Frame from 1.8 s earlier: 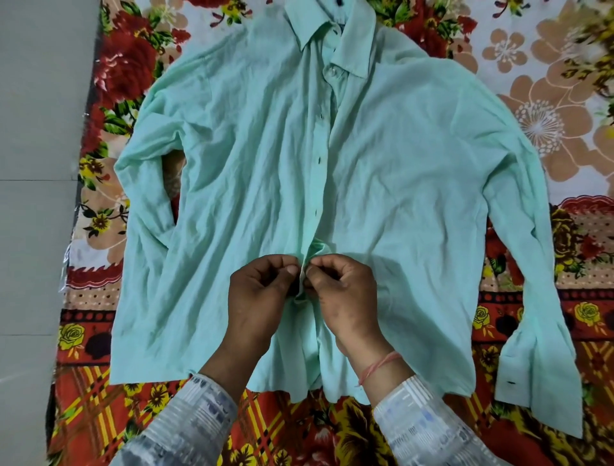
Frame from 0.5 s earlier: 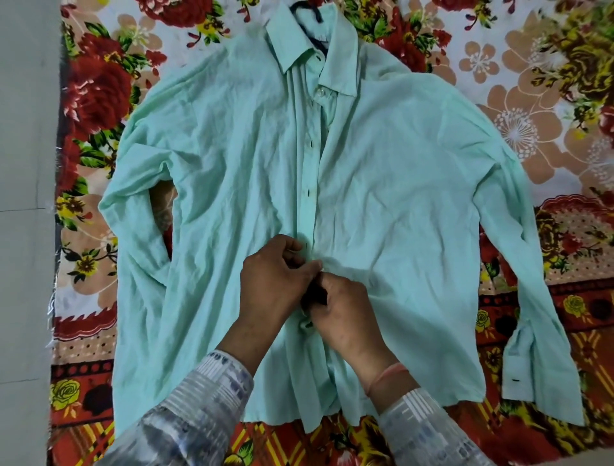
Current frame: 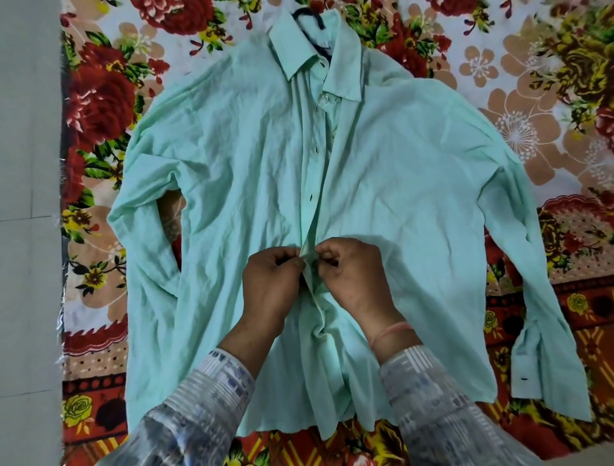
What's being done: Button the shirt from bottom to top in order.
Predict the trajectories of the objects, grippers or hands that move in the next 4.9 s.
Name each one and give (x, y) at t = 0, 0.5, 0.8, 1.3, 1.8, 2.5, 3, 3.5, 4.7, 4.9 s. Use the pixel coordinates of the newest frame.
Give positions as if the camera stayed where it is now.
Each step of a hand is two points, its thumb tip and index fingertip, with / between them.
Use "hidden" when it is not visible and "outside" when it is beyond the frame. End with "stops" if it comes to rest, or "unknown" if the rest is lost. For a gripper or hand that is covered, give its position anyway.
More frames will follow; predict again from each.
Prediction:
mint green button-up shirt: (310, 229) (305, 226) (311, 226) (318, 225) (324, 225) (324, 214) (315, 219) (320, 219) (326, 217) (328, 216)
left hand: (301, 268)/(310, 269) (299, 264)/(303, 269) (300, 264)/(310, 254) (308, 244)/(313, 263) (325, 250)/(322, 249) (316, 195)/(315, 185) (299, 200)/(299, 187) (301, 201)/(301, 188) (324, 203)/(315, 189) (328, 207)/(320, 189)
right hand: (324, 259)/(316, 250) (317, 273)/(312, 267) (324, 250)/(321, 246) (327, 244)/(323, 240) (325, 242)/(328, 233) (345, 219)/(337, 220) (326, 206)/(322, 203) (341, 200)/(333, 189) (331, 197)/(322, 192) (331, 197)/(322, 192)

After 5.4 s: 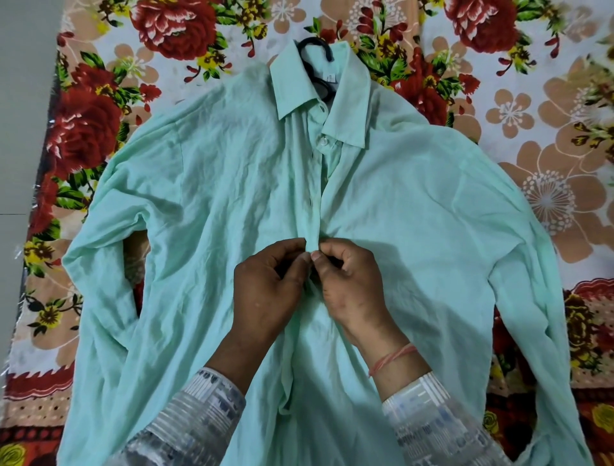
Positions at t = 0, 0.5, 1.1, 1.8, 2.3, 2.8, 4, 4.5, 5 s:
mint green button-up shirt: (307, 283) (301, 281) (300, 281) (293, 273) (292, 269) (290, 272) (297, 274) (297, 269) (297, 267)
left hand: (302, 257)/(300, 242) (296, 254)/(300, 246) (299, 210)/(298, 188) (288, 193)/(290, 182) (270, 186)/(274, 171) (295, 199)/(288, 194) (301, 202)/(299, 188) (314, 210)/(303, 195) (296, 195)/(303, 182)
right hand: (317, 253)/(308, 254) (317, 258)/(309, 256) (328, 203)/(329, 211) (330, 216)/(331, 194) (334, 189)/(339, 174) (332, 208)/(323, 199) (319, 200)/(318, 200) (322, 201)/(314, 206) (314, 207)/(309, 204)

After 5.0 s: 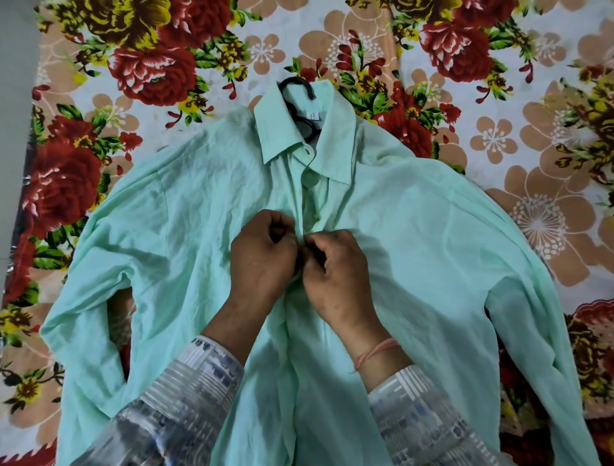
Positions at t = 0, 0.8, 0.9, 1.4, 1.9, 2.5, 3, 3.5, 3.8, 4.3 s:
mint green button-up shirt: (293, 315) (292, 306) (290, 304) (288, 303) (288, 306) (287, 307) (289, 309) (288, 315) (287, 313) (291, 294)
left hand: (287, 238)/(292, 226) (299, 204)/(300, 192) (294, 204)/(293, 191) (288, 211)/(293, 194) (286, 220)/(292, 198) (286, 207)/(295, 197) (295, 202)/(299, 199) (306, 212)/(302, 203) (297, 203)/(304, 199) (279, 160)/(276, 149)
right hand: (306, 250)/(301, 246) (329, 205)/(324, 208) (333, 191)/(330, 188) (305, 201)/(303, 196) (307, 202)/(302, 197) (307, 194)/(300, 189) (307, 193)/(302, 190) (308, 199)/(311, 187) (311, 198)/(318, 189) (334, 152)/(335, 161)

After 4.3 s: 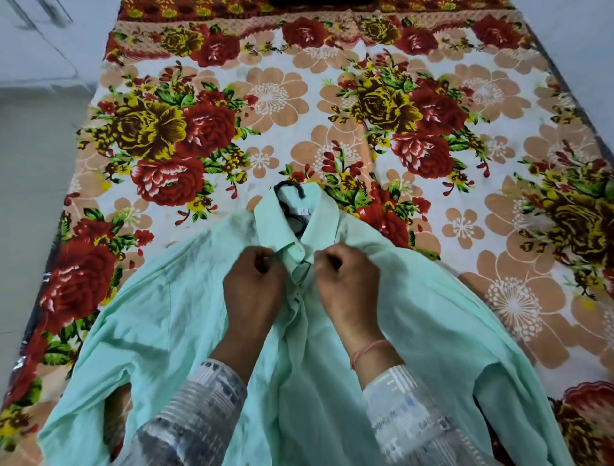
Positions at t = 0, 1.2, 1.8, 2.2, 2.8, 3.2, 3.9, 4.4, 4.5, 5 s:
mint green button-up shirt: (283, 389) (296, 390) stops
left hand: (272, 257)/(270, 247) (294, 246)/(276, 247) (294, 234)/(288, 191) (299, 233)/(298, 190) (282, 243)/(275, 218) (302, 248)/(285, 221) (286, 242)/(278, 219) (291, 244)/(283, 221) (293, 246)/(283, 224) (295, 248)/(285, 222)
right hand: (320, 251)/(322, 257) (312, 249)/(308, 242) (315, 236)/(314, 236) (309, 240)/(307, 241) (304, 237)/(306, 232) (304, 240)/(303, 235) (299, 238)/(300, 234) (300, 241)/(298, 233) (299, 243)/(296, 235) (301, 239)/(300, 238)

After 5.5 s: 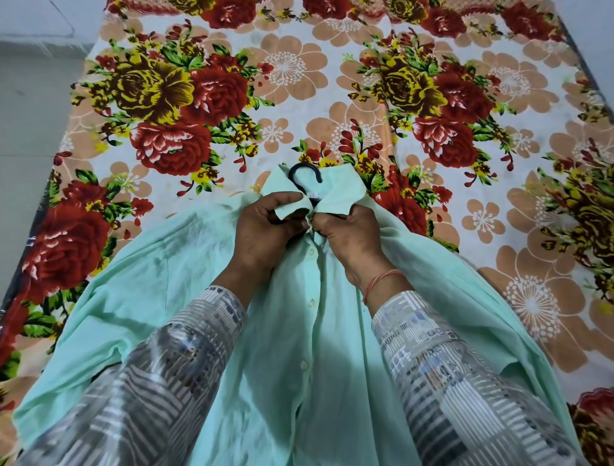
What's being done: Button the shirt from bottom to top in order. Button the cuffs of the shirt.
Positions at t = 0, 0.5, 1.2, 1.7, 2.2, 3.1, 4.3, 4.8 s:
mint green button-up shirt: (303, 379) (303, 378) (303, 378) (305, 378) (306, 376) (305, 377) (306, 411) (306, 411)
left hand: (303, 228)/(299, 202) (308, 222)/(296, 199) (306, 227)/(299, 202) (307, 227)/(297, 205) (305, 217)/(300, 199) (308, 215)/(294, 178) (253, 288)/(247, 260) (114, 433)/(94, 415)
right hand: (317, 221)/(315, 218) (315, 223)/(315, 221) (311, 227)/(313, 220) (315, 218)/(311, 216) (322, 214)/(317, 220) (308, 212)/(309, 217) (284, 263)/(283, 252) (125, 419)/(124, 403)

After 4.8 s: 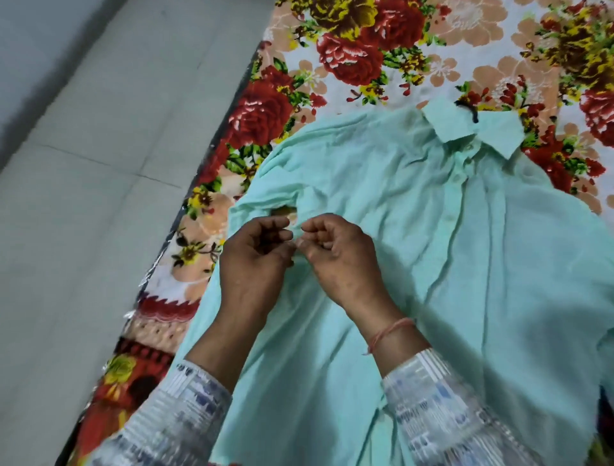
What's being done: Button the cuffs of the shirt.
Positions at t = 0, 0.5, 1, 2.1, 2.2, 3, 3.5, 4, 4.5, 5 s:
mint green button-up shirt: (422, 303) (405, 335) (377, 390) (385, 371) (380, 377) (348, 386) (332, 396) (330, 395) (328, 401) (327, 393)
left hand: (289, 250)/(288, 227) (196, 393)/(171, 373) (81, 363)/(98, 358) (126, 395)/(119, 379) (115, 404)/(101, 383) (110, 408)/(75, 385) (110, 399)/(90, 368) (123, 408)/(110, 371) (124, 405)/(116, 371) (129, 405)/(112, 365)
right hand: (299, 242)/(302, 231) (236, 380)/(239, 352) (140, 401)/(150, 379) (200, 421)/(200, 423) (186, 444)/(187, 430) (145, 407)/(125, 392) (126, 396)/(123, 388) (126, 392)/(133, 381) (133, 405)/(129, 395) (142, 387)/(148, 370)

